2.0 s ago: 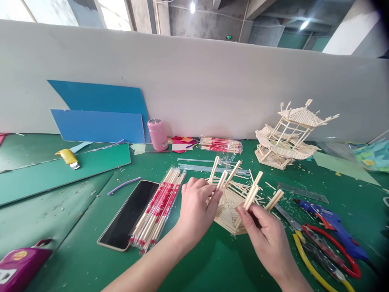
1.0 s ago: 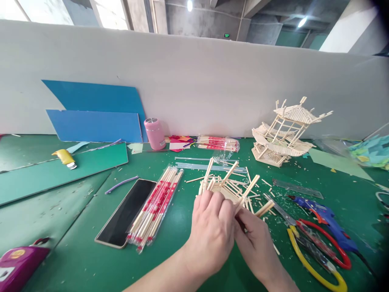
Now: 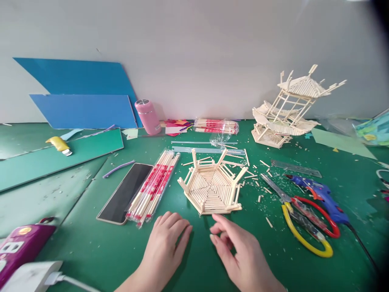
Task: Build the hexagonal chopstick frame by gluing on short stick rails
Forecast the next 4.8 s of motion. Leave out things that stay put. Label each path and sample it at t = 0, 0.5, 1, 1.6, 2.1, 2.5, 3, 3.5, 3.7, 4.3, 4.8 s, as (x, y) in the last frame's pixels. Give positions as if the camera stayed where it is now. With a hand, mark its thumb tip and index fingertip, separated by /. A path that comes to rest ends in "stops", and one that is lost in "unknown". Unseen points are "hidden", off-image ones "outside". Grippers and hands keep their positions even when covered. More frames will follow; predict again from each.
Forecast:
hexagonal chopstick frame: (211, 188) (211, 188) (212, 187) (213, 184) (213, 174) (212, 167) (208, 181) (209, 185) (209, 186) (208, 187) (207, 189)
left hand: (190, 227)/(190, 233) (201, 218)/(201, 213) (205, 211)/(209, 209) (207, 199)/(208, 213) (206, 178)/(200, 195) (203, 166)/(199, 182) (197, 202)/(205, 201) (200, 212)/(207, 209) (199, 213)/(207, 211) (198, 212)/(205, 215) (197, 213)/(204, 217)
right hand: (219, 236)/(214, 221) (253, 218)/(255, 222) (240, 215)/(236, 198) (244, 212)/(246, 203) (240, 197)/(237, 189) (246, 185)/(243, 179) (266, 168)/(264, 164) (243, 172)/(242, 166) (243, 173)/(243, 167) (251, 187)/(250, 193) (246, 158)/(245, 154)

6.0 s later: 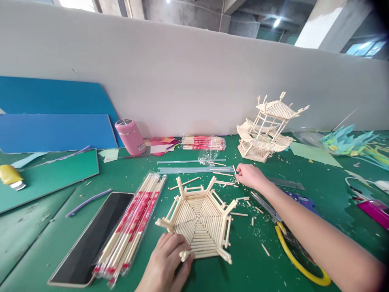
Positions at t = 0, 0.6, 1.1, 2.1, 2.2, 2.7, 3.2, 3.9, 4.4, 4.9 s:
hexagonal chopstick frame: (198, 219) (198, 220) (207, 211) (210, 210) (212, 210) (213, 210) (213, 210) (214, 211) (213, 213) (209, 211)
short wooden stick: (236, 174) (259, 177) (256, 182) (248, 197) (257, 187) (239, 184) (240, 184) (240, 184) (230, 191) (225, 199)
left hand: (187, 253)/(193, 259) (190, 254)/(196, 257) (206, 223)/(202, 246) (209, 231)/(201, 196) (210, 231)/(202, 196) (207, 234)/(199, 198) (208, 233)/(200, 197) (207, 233)/(202, 197) (211, 237)/(204, 202) (208, 228)/(203, 197)
right hand: (235, 175)/(235, 170) (256, 174)/(251, 177) unknown

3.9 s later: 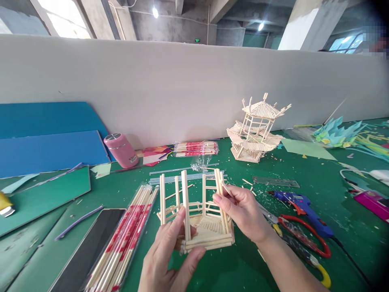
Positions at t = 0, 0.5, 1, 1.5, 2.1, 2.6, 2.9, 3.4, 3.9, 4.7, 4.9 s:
hexagonal chopstick frame: (199, 222) (198, 225) (193, 224) (195, 224) (200, 228) (200, 223) (200, 221) (196, 220) (191, 221) (191, 215) (191, 212)
short wooden stick: (227, 191) (213, 201) (211, 209) (213, 208) (223, 219) (220, 210) (218, 206) (218, 206) (213, 204) (204, 205) (203, 205)
left hand: (195, 246)/(186, 209) (198, 250)/(188, 214) (193, 242)/(187, 209) (202, 223)/(199, 234) (206, 226)/(200, 242) (207, 215)/(201, 228) (203, 211)/(198, 223) (200, 211)/(197, 219) (199, 213)/(196, 223) (193, 205)/(189, 216) (193, 204)/(189, 214)
right hand: (215, 197)/(225, 210) (228, 212)/(214, 203) (215, 219)/(206, 222) (215, 222)/(207, 223) (224, 224)/(229, 195) (222, 212)/(222, 200) (220, 206)/(221, 194) (220, 209)/(224, 194) (220, 206)/(221, 195) (218, 202)/(216, 203) (216, 204)/(213, 206)

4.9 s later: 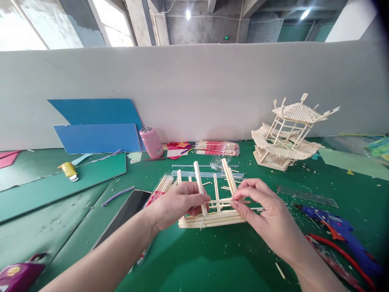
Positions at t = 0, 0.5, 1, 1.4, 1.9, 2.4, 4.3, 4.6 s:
hexagonal chopstick frame: (211, 204) (210, 201) (211, 201) (211, 203) (211, 205) (213, 206) (218, 209) hidden
short wooden stick: (222, 200) (220, 203) (216, 199) (218, 203) (219, 205) (223, 209) (230, 212) (229, 214)
left hand: (213, 197)/(209, 205) (213, 193)/(210, 201) (215, 209)/(209, 201) (212, 207)/(211, 212) (207, 218)/(202, 195) (213, 211)/(214, 218) (216, 212)/(215, 226) unknown
right hand: (236, 202)/(233, 203) (233, 203)/(233, 209) (230, 199)/(232, 206) (234, 202)/(235, 211) (236, 204)/(236, 212) (237, 209)/(234, 216) (251, 216)/(247, 216) (248, 217)/(246, 223)

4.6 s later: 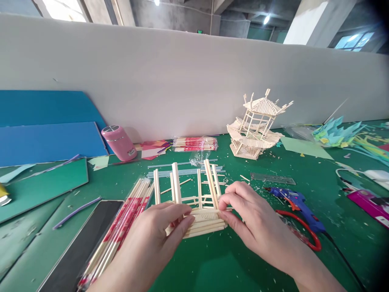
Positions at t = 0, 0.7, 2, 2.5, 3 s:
short wooden stick: (207, 211) (259, 213) (229, 272) (226, 271) (232, 271)
red and yellow handled scissors: (294, 230) (294, 230) (294, 230) (294, 230) (285, 232)
right hand: (224, 211)/(223, 217) (277, 221)/(278, 226) (235, 272)/(235, 279) (233, 271)/(232, 276) (298, 247)/(295, 225)

